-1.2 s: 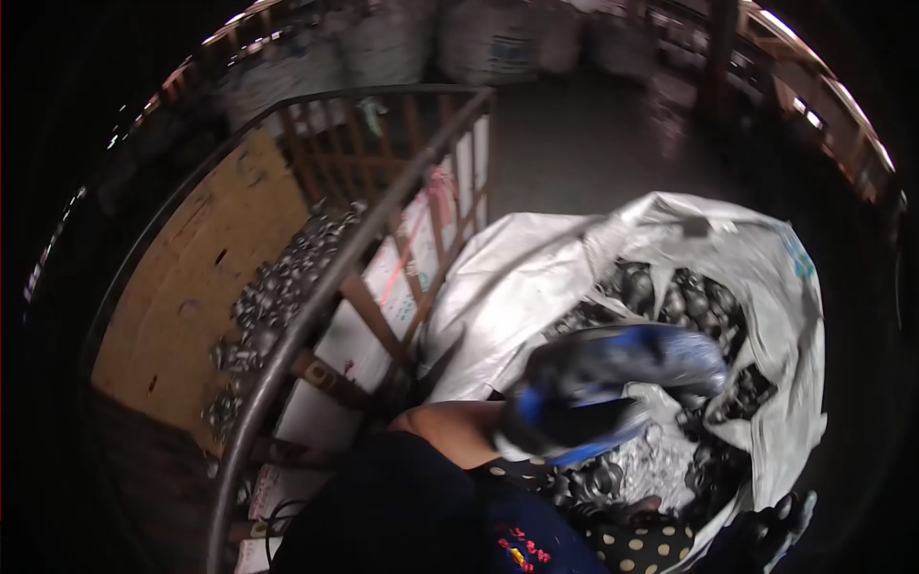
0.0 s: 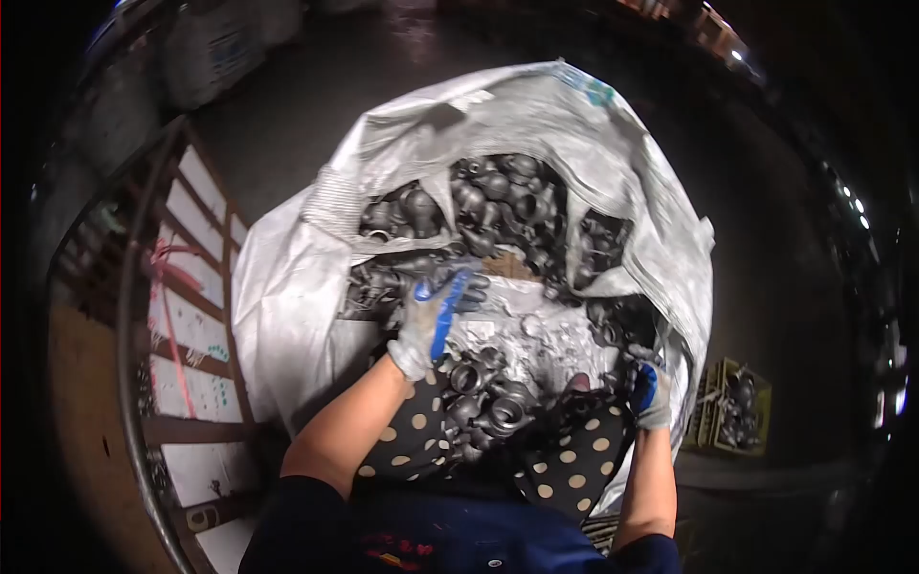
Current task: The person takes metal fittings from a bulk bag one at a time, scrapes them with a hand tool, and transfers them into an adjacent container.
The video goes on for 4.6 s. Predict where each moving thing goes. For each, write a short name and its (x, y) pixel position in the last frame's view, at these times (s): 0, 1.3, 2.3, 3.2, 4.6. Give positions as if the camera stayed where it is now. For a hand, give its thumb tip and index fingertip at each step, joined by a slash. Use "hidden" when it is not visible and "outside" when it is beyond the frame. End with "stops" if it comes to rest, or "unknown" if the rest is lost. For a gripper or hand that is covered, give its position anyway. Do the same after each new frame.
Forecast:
large bulb-shaped metal fitting: hidden hidden (572, 294) (536, 254) (538, 269)
slim metal scraping tool: hidden hidden (607, 258) (585, 295) (597, 296)
left hand: (462, 275)/(478, 268) (553, 279)/(557, 274) (567, 281)/(567, 264) (506, 229)/(529, 223) (516, 248)/(543, 246)
right hand: (638, 362)/(631, 350) (601, 394)/(602, 385) (585, 284)/(593, 281) (547, 310)/(552, 295) (563, 305)/(569, 284)

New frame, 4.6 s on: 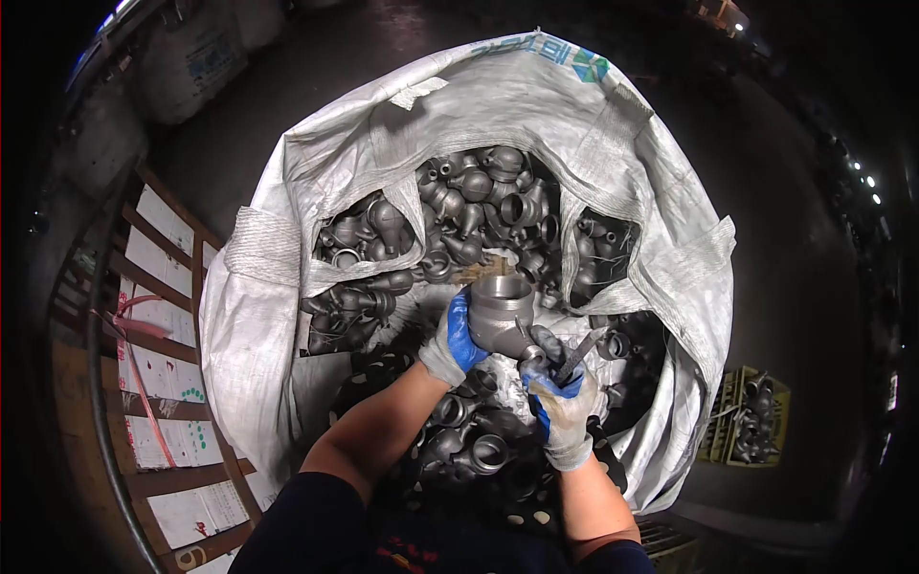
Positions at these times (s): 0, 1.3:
left hand: (478, 284)/(512, 280) (489, 289)/(500, 263)
right hand: (530, 369)/(543, 336) (576, 347)/(560, 352)

